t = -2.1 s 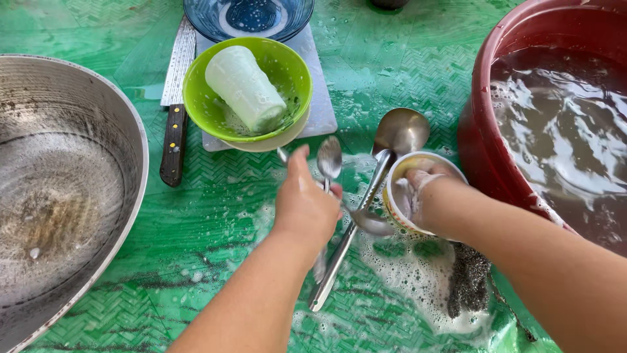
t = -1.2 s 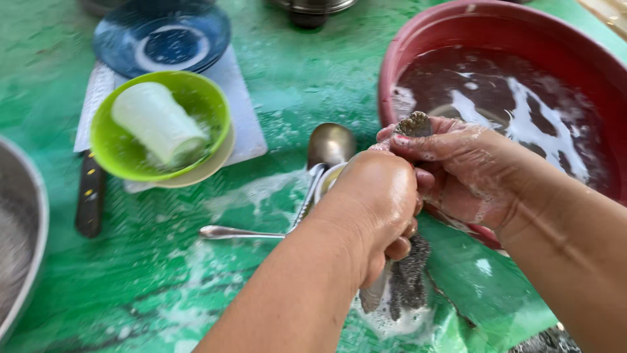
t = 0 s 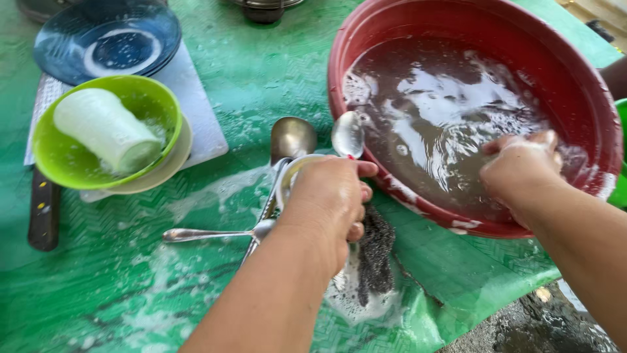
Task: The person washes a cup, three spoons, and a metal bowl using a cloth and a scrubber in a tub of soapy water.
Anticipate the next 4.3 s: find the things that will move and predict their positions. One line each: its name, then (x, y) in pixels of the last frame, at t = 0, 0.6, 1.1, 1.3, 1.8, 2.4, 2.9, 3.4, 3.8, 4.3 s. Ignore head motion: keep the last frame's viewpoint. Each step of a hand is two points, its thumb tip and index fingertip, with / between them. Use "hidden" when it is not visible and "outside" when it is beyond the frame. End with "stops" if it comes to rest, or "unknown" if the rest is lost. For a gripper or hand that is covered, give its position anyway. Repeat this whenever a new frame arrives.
metal spoon with patterned handle: (341, 181) (140, 274) (130, 284) (133, 309) (170, 297) (191, 239) (172, 205) (189, 190) (205, 193) (217, 93)
soapy white cloth: (315, 194) (322, 195) (218, 190) (215, 195) (244, 168) (262, 146) (242, 195) (255, 159) (238, 152) (309, 166)
left hand: (350, 174)/(371, 174) (208, 216)/(222, 234) (227, 218)/(227, 227) (247, 226)/(254, 235) (252, 227)/(270, 241) (255, 206)/(262, 254) (207, 191)/(242, 189) (188, 133)/(211, 148) (241, 176)/(255, 187) (220, 142)/(226, 132)
right hand: (493, 172)/(480, 152) (321, 204)/(314, 182) (240, 170)/(238, 163) (219, 179)/(217, 166) (233, 164)/(238, 146) (263, 127)/(262, 121) (228, 203)/(229, 192) (250, 144)/(240, 135) (231, 140)/(233, 140) (305, 166)/(315, 158)

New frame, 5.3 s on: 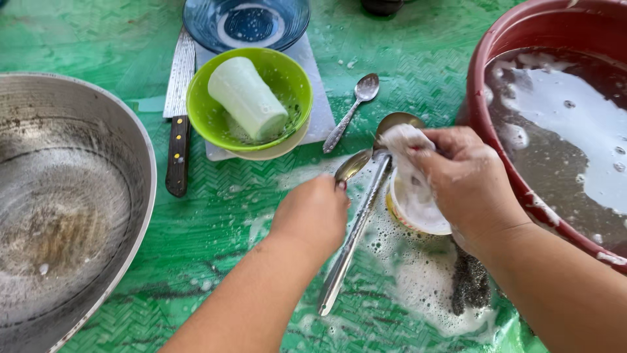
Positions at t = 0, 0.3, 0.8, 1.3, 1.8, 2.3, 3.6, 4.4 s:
shiny metal spoon: (335, 191) (379, 220) (396, 229) (449, 232) (369, 144) (353, 160) (332, 102) (332, 102)
large metal serving spoon: (366, 209) (366, 209) (366, 209) (366, 209) (366, 209) (366, 209) (362, 202) (412, 189)
soapy white cloth: (409, 162) (399, 125) (384, 134) (447, 129) (388, 164) (387, 170) (428, 160) (454, 115)
left hand: (345, 189)/(338, 198) (419, 157)/(419, 177) (406, 172)/(409, 187) (445, 178)/(455, 201) (329, 186)/(376, 183) (365, 152)/(381, 172) (370, 162)/(379, 191) (414, 164)/(409, 192)
right hand: (412, 154)/(409, 143) (405, 101)/(387, 106) (397, 148)/(371, 111) (427, 116)/(415, 136) (370, 163)/(363, 153) (389, 168)/(367, 193) (433, 156)/(431, 141) (453, 114)/(444, 100)

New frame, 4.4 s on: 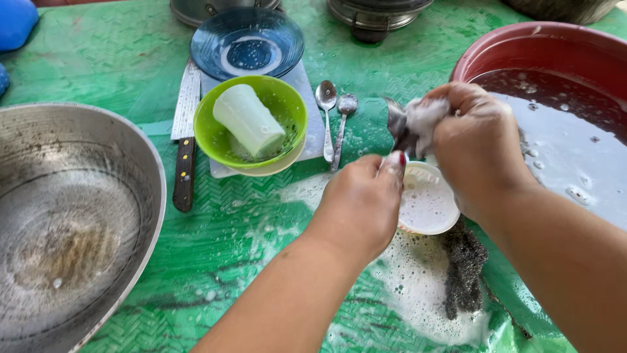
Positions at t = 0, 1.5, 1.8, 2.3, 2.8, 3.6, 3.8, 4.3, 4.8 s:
large metal serving spoon: (387, 181) (318, 244) (335, 239) (409, 259) (401, 240) (368, 252) (363, 255) (388, 209) (363, 201)
soapy white cloth: (426, 123) (398, 195) (406, 166) (436, 146) (431, 147) (439, 137) (413, 155) (447, 106) (401, 137)
left hand: (392, 165)/(392, 191) (329, 205)/(334, 206) (341, 191)/(346, 199) (425, 191)/(420, 205) (403, 182)/(414, 181) (396, 175)/(386, 194) (392, 196)/(399, 184) (408, 135)/(415, 132) (373, 145)/(378, 169)
right hand: (425, 122)/(416, 111) (398, 212)/(399, 193) (400, 174)/(405, 173) (417, 111)/(425, 121) (416, 142)/(418, 119) (410, 144)/(402, 127) (396, 160)/(380, 149) (438, 78)/(433, 80) (392, 112)/(376, 119)

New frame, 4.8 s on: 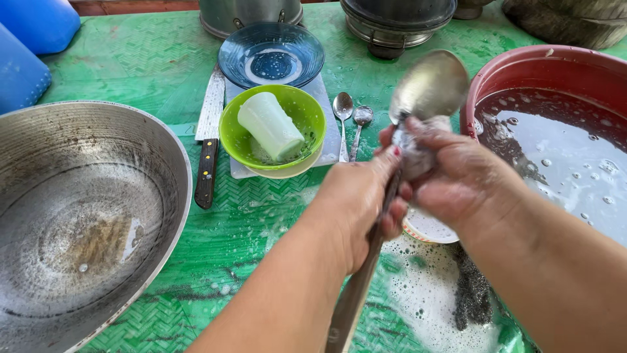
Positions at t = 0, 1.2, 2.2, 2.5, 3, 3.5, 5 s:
large metal serving spoon: (387, 201) (331, 152) (385, 128) (429, 164) (457, 178) (430, 186) (434, 186)
soapy white cloth: (421, 145) (391, 155) (453, 120) (444, 140) (477, 147) (431, 195) (469, 144)
left hand: (394, 150)/(398, 174) (341, 171)/(352, 143) (392, 132)/(390, 117) (419, 145)/(431, 169) (402, 192)/(429, 225) (399, 163)/(442, 190) (448, 132)/(445, 189)
right hand: (414, 120)/(397, 127) (400, 176)/(379, 115) (429, 129)/(445, 76) (462, 121)/(426, 132) (490, 86)/(495, 100) (440, 159)/(421, 168) (487, 119)/(473, 107)

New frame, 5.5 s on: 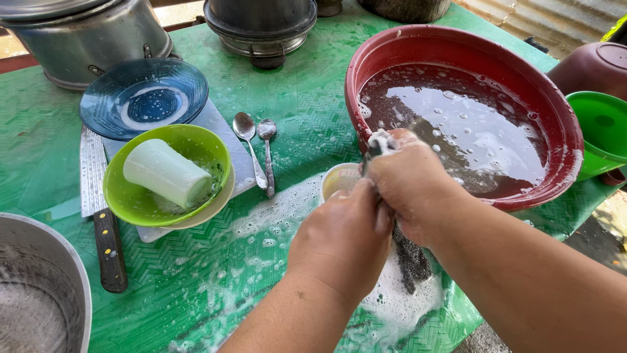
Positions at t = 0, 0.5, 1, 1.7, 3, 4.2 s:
large metal serving spoon: (370, 201) (331, 219) (345, 220) (343, 237) (351, 185) (218, 104)
soapy white cloth: (384, 147) (390, 145) (352, 172) (393, 123) (344, 182) (414, 137)
left hand: (386, 203)/(368, 204) (355, 209)/(347, 222) (358, 222)/(353, 223) (363, 203)/(363, 216) (354, 221)/(341, 241) (390, 137)/(386, 119)
right hand: (367, 167)/(379, 139) (379, 143)/(381, 113) (367, 183)/(333, 158) (372, 149)/(382, 117) (338, 130)/(343, 158) (413, 114)/(406, 109)

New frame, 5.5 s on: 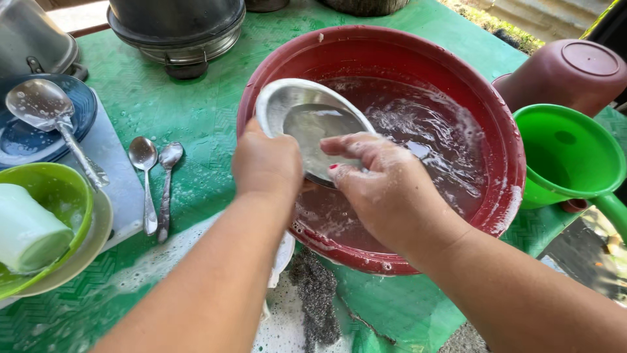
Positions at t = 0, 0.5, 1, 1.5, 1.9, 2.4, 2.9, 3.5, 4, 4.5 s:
small metal bowl: (315, 132) (353, 160) (382, 180) (436, 227) outside outside outside (366, 184) (311, 170) (337, 164)
left hand: (276, 144)/(272, 123) (318, 174)/(321, 142) (339, 188)/(347, 165) (377, 235)/(392, 195) outside (504, 331)/(519, 327) (552, 276)/(545, 233) (323, 187)/(334, 152) (284, 172)/(257, 130) (308, 162)/(293, 126)
right hand: (339, 179)/(319, 167) (369, 248)/(373, 182) (363, 255)/(337, 194) (449, 313)/(446, 293) outside outside outside/(586, 344) (368, 211)/(350, 181) (399, 159)/(398, 156) (347, 136)/(319, 168)

